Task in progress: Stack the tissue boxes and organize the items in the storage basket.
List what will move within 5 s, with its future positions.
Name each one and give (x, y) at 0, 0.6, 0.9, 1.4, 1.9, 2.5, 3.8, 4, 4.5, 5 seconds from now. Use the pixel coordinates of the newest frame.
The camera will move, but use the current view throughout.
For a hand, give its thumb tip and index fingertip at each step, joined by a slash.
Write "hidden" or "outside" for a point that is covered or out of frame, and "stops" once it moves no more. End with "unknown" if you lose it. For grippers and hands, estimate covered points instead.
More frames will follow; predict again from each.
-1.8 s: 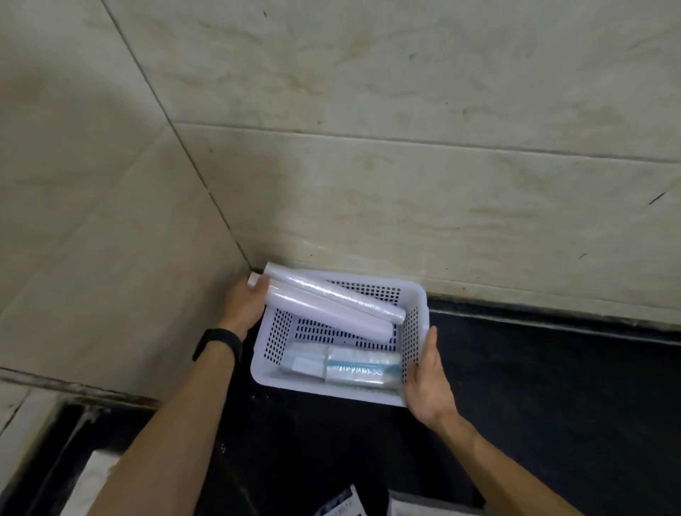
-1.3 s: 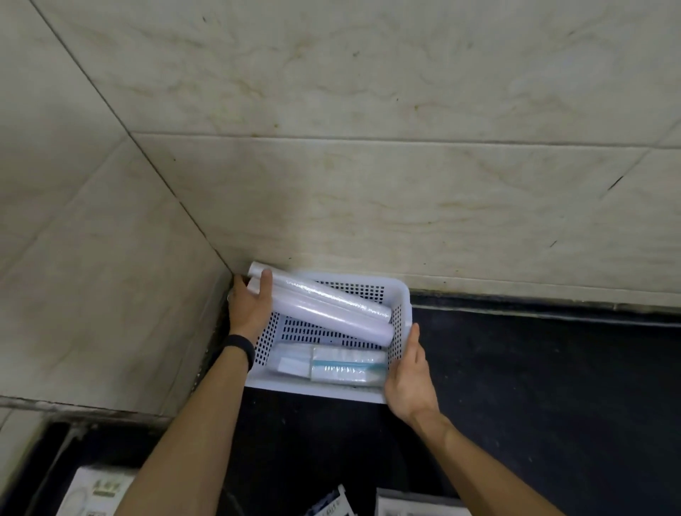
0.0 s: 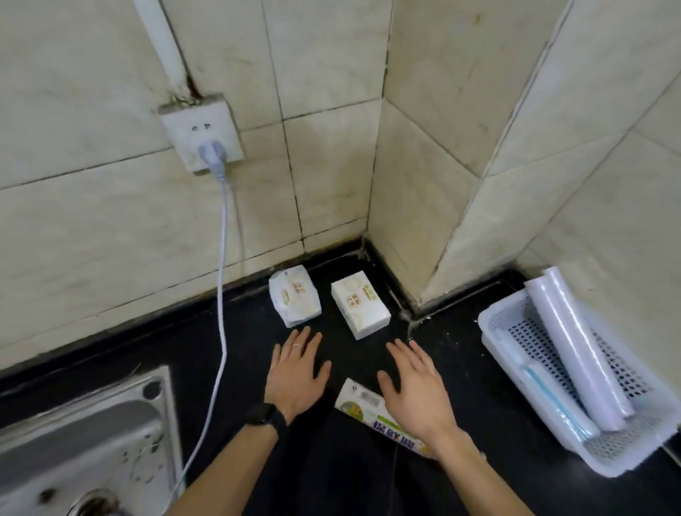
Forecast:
thick pale lilac plastic wrap roll: (575, 355) (575, 355) (575, 355) (575, 355) (575, 355) (575, 355) (575, 355) (575, 355) (575, 355) (561, 339)
thin shiny plastic wrap roll: (591, 340) (591, 340) (591, 340) (591, 340) (591, 340) (591, 340) (591, 340) (591, 340) (591, 340) (580, 326)
soft white tissue pack: (295, 295) (295, 295) (294, 292) (301, 286) (303, 264) (345, 245) (365, 253) stops
white rectangular tissue box: (361, 304) (361, 304) (357, 300) (366, 290) (358, 260) (369, 282) stops
left hand: (328, 357)/(317, 328) (302, 323)/(301, 298) (295, 319)/(305, 299) (300, 306)/(308, 288) (299, 283)/(303, 266) (341, 270)/(353, 254) (401, 325)/(406, 300) (458, 385)/(465, 356) (541, 397)/(548, 369) (565, 295)/(532, 271)
right hand: (382, 368)/(390, 338) (352, 332)/(367, 302) (353, 329)/(367, 303) (360, 314)/(376, 292) (355, 280)/(367, 258) (381, 310)/(393, 282) (443, 349)/(450, 323) (520, 418)/(532, 387) (645, 482)/(664, 458) (622, 380)/(624, 367)

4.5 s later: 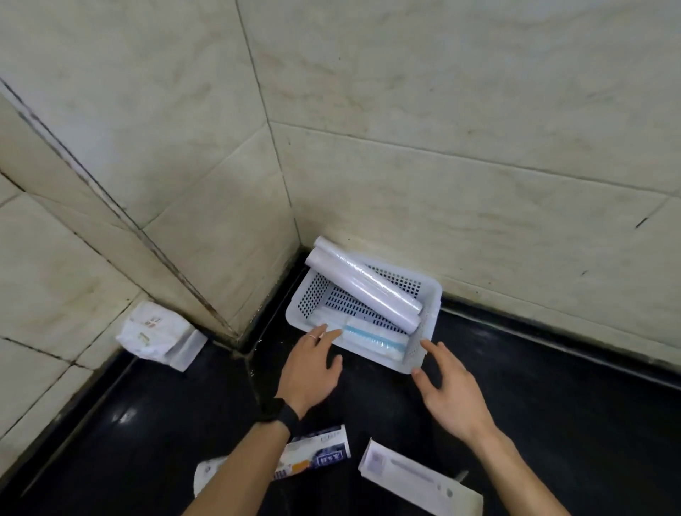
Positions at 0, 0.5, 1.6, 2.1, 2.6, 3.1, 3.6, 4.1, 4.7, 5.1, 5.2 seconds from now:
thick pale lilac plastic wrap roll: (362, 290) (354, 288) (356, 271) (357, 262) (359, 276) (361, 269) (366, 272) stops
thin shiny plastic wrap roll: (369, 273) (362, 271) (375, 242) (349, 275) (354, 294) (356, 285) stops
plastic bag roll with blue stripe: (375, 339) (375, 339) (375, 339) (375, 339) (375, 339) (375, 339) (375, 339) (369, 335) (373, 324) (336, 325) (335, 324)
white plastic bag roll: (329, 319) (329, 319) (329, 319) (329, 319) (329, 319) (329, 319) (329, 319) (340, 325) (333, 305) (284, 286) (282, 286)
left hand: (339, 355)/(337, 327) (326, 258)/(305, 251) (318, 244)/(315, 237) (302, 231)/(316, 238) (319, 250)/(316, 239) (332, 256)/(320, 239) (326, 289)/(329, 287) (328, 318)/(349, 308) (324, 302)/(327, 297) (268, 285)/(270, 283) (267, 287)/(268, 287)
right hand: (414, 368)/(422, 339) (394, 293)/(396, 281) (402, 279)/(403, 269) (386, 297)/(385, 285) (397, 341)/(411, 306) (401, 313)/(411, 290) (399, 320)/(407, 303) (388, 342)/(389, 315) (395, 330)/(389, 318) (352, 329)/(350, 323) (348, 327)/(347, 321)

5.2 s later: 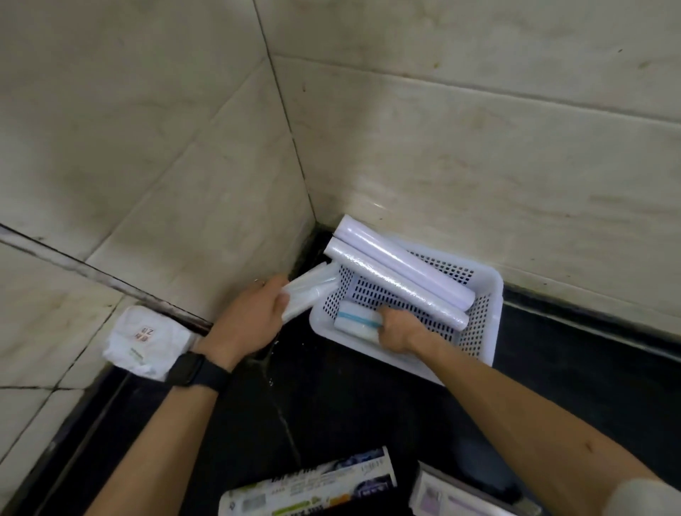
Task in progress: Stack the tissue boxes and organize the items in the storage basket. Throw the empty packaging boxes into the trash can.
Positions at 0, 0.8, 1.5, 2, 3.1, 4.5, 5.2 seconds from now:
plastic bag roll with blue stripe: (364, 321) (381, 329) (399, 337) (399, 337) (399, 337) hidden hidden
white plastic bag roll: (303, 291) (381, 328) (380, 328) (368, 323) (374, 327) (371, 354) hidden
white and blue printed plastic wrap package: (309, 486) (309, 486) (309, 486) (309, 486) (309, 486) (315, 508) hidden
pale purple packaging box: (463, 497) (463, 497) (463, 497) (463, 497) (463, 497) outside hidden
left hand: (284, 294)/(284, 292) (365, 322)/(375, 315) (390, 336)/(393, 316) (413, 333)/(395, 320) (382, 330)/(391, 307) (334, 510)/(326, 465) unknown
right hand: (383, 329)/(379, 318) (471, 367)/(493, 327) (470, 366)/(503, 327) (470, 366)/(502, 327) (473, 362)/(502, 326) outside unknown

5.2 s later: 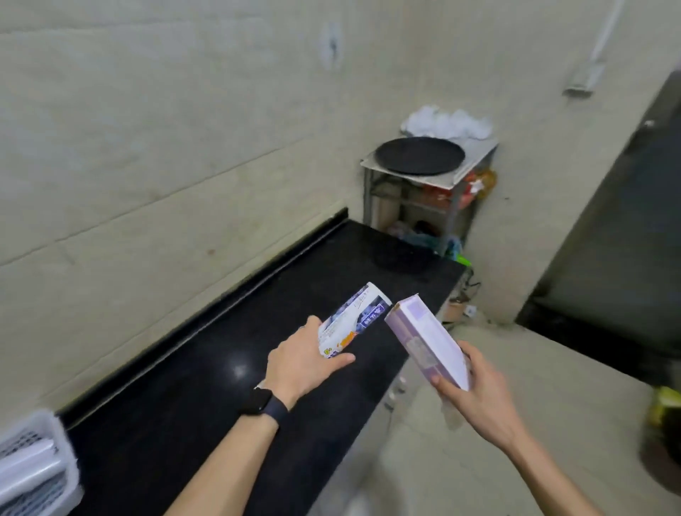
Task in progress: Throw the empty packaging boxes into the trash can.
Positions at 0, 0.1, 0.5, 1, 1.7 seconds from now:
white and blue printed plastic wrap package: (330, 338) (400, 321) (628, 327) outside outside
pale purple packaging box: (430, 344) (502, 344) outside outside outside
left hand: (355, 355)/(321, 340) (423, 339)/(390, 320) (652, 339)/(629, 323) outside outside
right hand: (432, 375)/(446, 346) (505, 373)/(520, 348) outside outside outside

